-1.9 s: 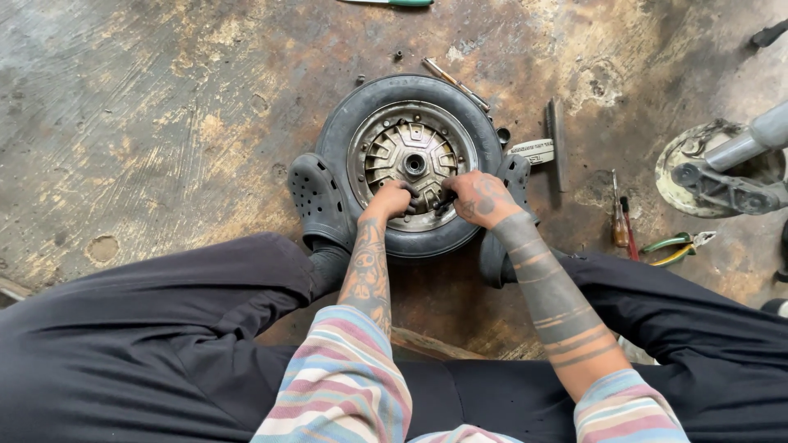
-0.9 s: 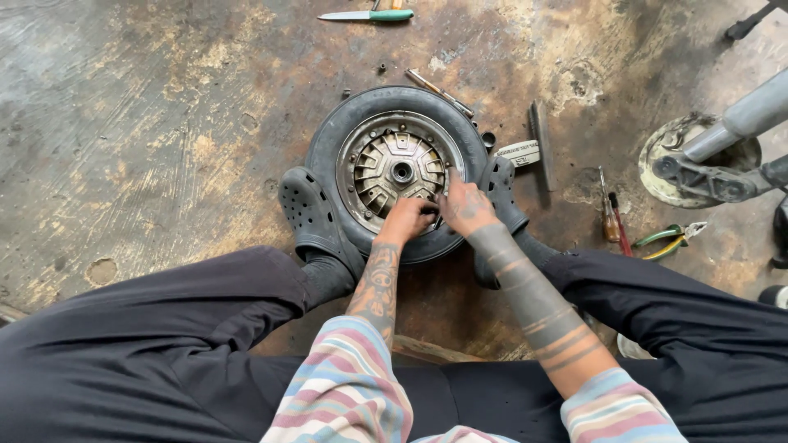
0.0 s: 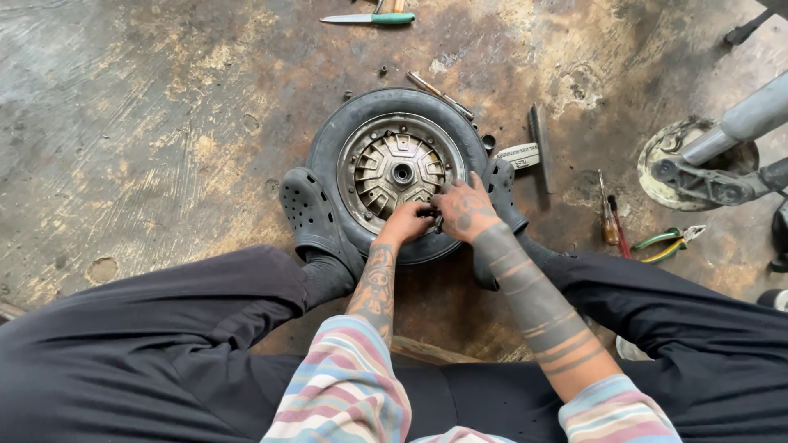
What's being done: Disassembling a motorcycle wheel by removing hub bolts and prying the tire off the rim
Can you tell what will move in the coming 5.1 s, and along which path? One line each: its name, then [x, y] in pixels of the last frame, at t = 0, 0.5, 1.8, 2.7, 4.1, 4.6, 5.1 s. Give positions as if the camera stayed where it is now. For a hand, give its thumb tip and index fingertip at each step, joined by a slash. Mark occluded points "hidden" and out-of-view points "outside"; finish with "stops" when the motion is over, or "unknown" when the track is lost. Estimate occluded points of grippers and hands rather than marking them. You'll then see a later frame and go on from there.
black T-handle socket wrench: [432, 213] [429, 216] [636, 140] [614, 187] [564, 203] [436, 193] [373, 215]
left hand: [433, 223]/[436, 213] [421, 226]/[426, 215] [430, 210]/[430, 214] [428, 223]/[422, 224] [326, 124]/[322, 126] [280, 94]/[276, 88] [348, 192]/[350, 192]
right hand: [449, 215]/[440, 207] [449, 221]/[456, 218] [662, 142]/[662, 166] [615, 198]/[609, 208] [571, 222]/[564, 217] [452, 195]/[450, 189] [382, 231]/[387, 225]

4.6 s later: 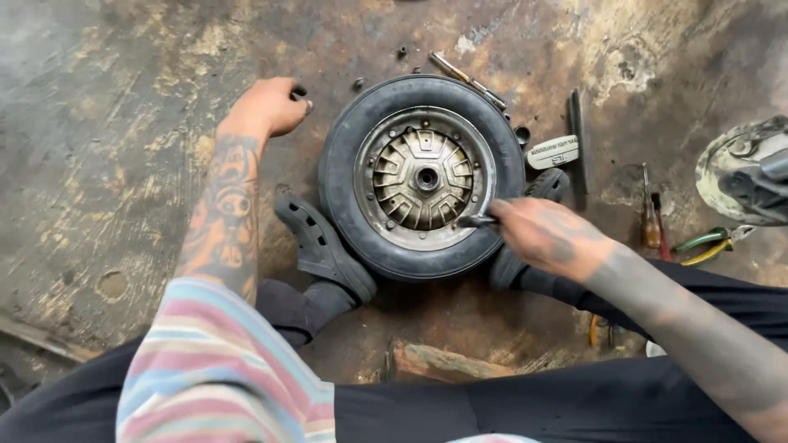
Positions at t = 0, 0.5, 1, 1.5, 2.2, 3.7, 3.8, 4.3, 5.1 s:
black T-handle socket wrench: [483, 221] [406, 227] [398, 231] [409, 244] [413, 246] [370, 198] [371, 206] [376, 213] [396, 210]
left hand: [304, 103]/[299, 93] [384, 215]/[384, 210] [393, 218]/[397, 216] [376, 203]/[386, 222] [360, 225]/[375, 238] [358, 200]/[362, 183] [368, 216]/[370, 198] [367, 218]/[369, 197] [367, 219]/[372, 204]
right hand: [501, 225]/[498, 216] [415, 243]/[420, 236] [407, 242]/[414, 243] [459, 220]/[439, 223] [471, 199]/[458, 207] [399, 205]/[393, 195] [396, 206]/[396, 208] [383, 233]/[398, 222] [382, 237]/[417, 204]

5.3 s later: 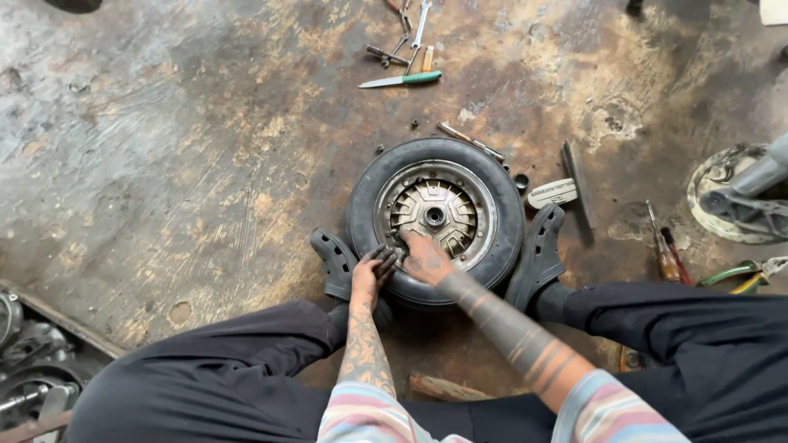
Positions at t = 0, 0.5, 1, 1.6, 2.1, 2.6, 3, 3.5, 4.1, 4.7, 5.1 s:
black T-handle socket wrench: [396, 250] [393, 258] [388, 261] [402, 256] [399, 266] [386, 264] [390, 260] [393, 265] [401, 257] [397, 255] [390, 250]
left hand: [380, 263]/[380, 247] [379, 264]/[380, 250] [379, 266]/[378, 252] [378, 266]/[380, 252] [379, 270]/[380, 254] [389, 274]/[386, 259] [378, 265]/[380, 252] [394, 275]/[388, 255] [404, 266]/[399, 259] [405, 265]/[399, 258] [407, 264]/[392, 258]
right hand: [406, 258]/[400, 241] [407, 250]/[404, 234] [402, 261]/[387, 258] [397, 264]/[405, 252] [417, 252]/[400, 242] [399, 270]/[388, 265] [390, 252]/[413, 223] [411, 259]/[381, 239] [402, 256]/[419, 246] [390, 237]/[402, 219] [390, 248]/[400, 229]

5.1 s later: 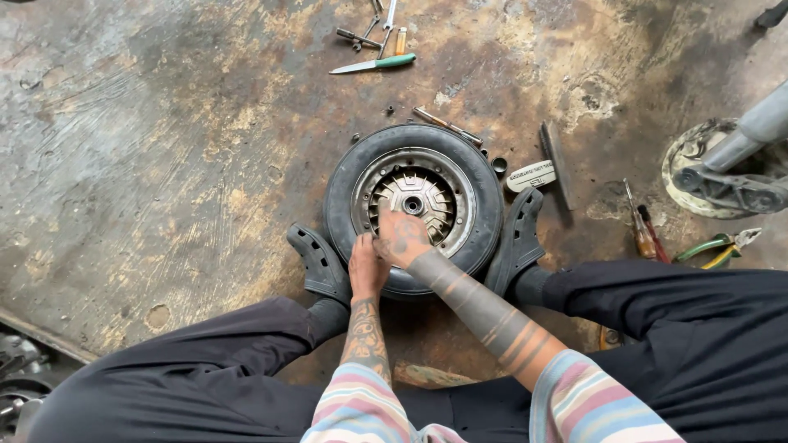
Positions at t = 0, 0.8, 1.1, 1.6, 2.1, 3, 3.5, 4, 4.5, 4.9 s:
black T-handle socket wrench: [374, 236] [380, 248] [369, 234] [372, 221] [375, 209] [375, 205] [382, 176] [440, 137] [464, 132] [492, 164]
small metal nut: hidden hidden hidden hidden hidden hidden hidden hidden [381, 238] [298, 204]
left hand: [392, 249]/[378, 244] [389, 252]/[382, 247] [381, 249]/[376, 249] [393, 256]/[384, 241] [382, 243]/[382, 242] [375, 254]/[369, 244] [399, 260]/[394, 254] [389, 244]/[392, 248] [386, 250]/[384, 252] [315, 204]/[295, 213]
right hand: [373, 234]/[383, 214] [383, 246]/[380, 243] [366, 230]/[385, 205] [378, 235]/[383, 210] [376, 249]/[388, 228] [391, 238]/[400, 232] [411, 194]/[412, 199] [453, 171]/[454, 173] [465, 166]/[462, 168] [487, 196]/[493, 197]

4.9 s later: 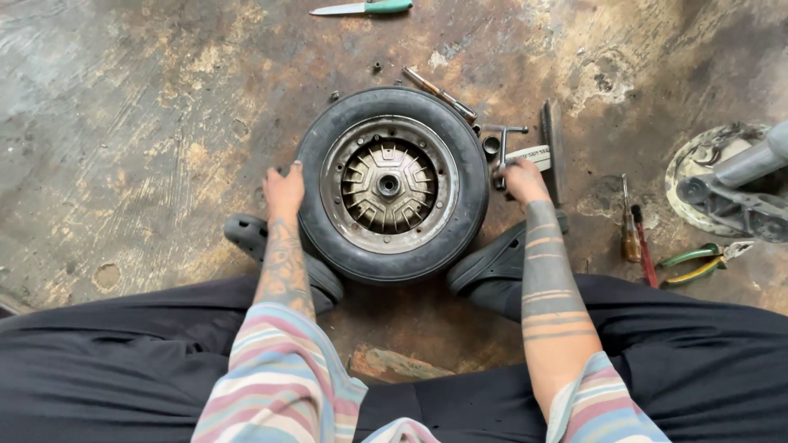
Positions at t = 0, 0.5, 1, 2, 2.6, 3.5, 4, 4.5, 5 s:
black tire on steel rim: [390, 185] [393, 170] [374, 162] [140, 158] [110, 151] [211, 108] [215, 114] [219, 111] [196, 103]
finned metal wheel hub: [388, 186] [388, 186] [388, 186] [388, 186] [388, 186] [388, 186] [388, 186] [388, 186] [404, 184]
small metal nut: [278, 171] hidden hidden hidden hidden [354, 117] stops
left hand: [302, 167]/[279, 174] [306, 185]/[310, 175] [287, 177]/[286, 184] [31, 165]/[33, 151] [81, 125]/[81, 113] [129, 150]/[125, 149] [114, 175]/[116, 164] [121, 180]/[113, 157] [104, 130]/[103, 132]
right hand: [493, 174]/[499, 174] [466, 163]/[490, 161] [458, 146]/[481, 147] [290, 200]/[304, 131] [310, 164]/[321, 85] [217, 183]/[213, 164] [229, 197]/[207, 184] [236, 209]/[217, 173] [412, 146]/[438, 136]

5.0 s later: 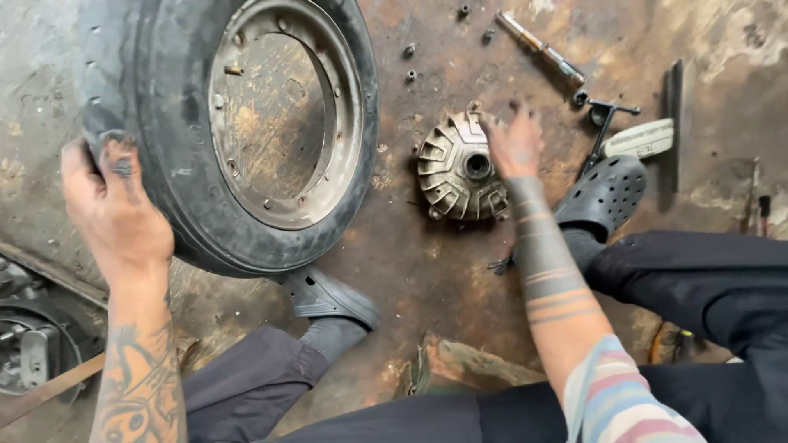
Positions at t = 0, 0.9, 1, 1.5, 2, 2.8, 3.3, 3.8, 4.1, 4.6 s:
black tire on steel rim: [240, 117] [245, 128] [258, 126] [300, 138] [306, 124] [255, 100] [257, 133] [278, 91] [279, 54] [258, 56]
finned metal wheel hub: [468, 167] [453, 182] [451, 177] [430, 187] [454, 166] [683, 3] outside outside stops
small metal nut: hidden hidden hidden [452, 230] [452, 230] [452, 230] [452, 230] [452, 230] [447, 216] [482, 116]
left hand: [117, 145]/[116, 142] [160, 99]/[139, 108] [171, 87]/[146, 102] [217, 77]/[188, 81] [225, 71]/[200, 87] [168, 35]/[142, 52] [151, 211]/[161, 197] [179, 109]/[172, 99] [245, 7]/[183, 15] [213, 38]/[164, 37]
right hand: [480, 119]/[511, 104] [490, 133]/[507, 149] [490, 126]/[497, 134] [439, 154]/[467, 140] [476, 139]/[509, 118] outside/[776, 7] outside [582, 75]/[580, 65] [459, 231]/[448, 221] [484, 115]/[486, 112]

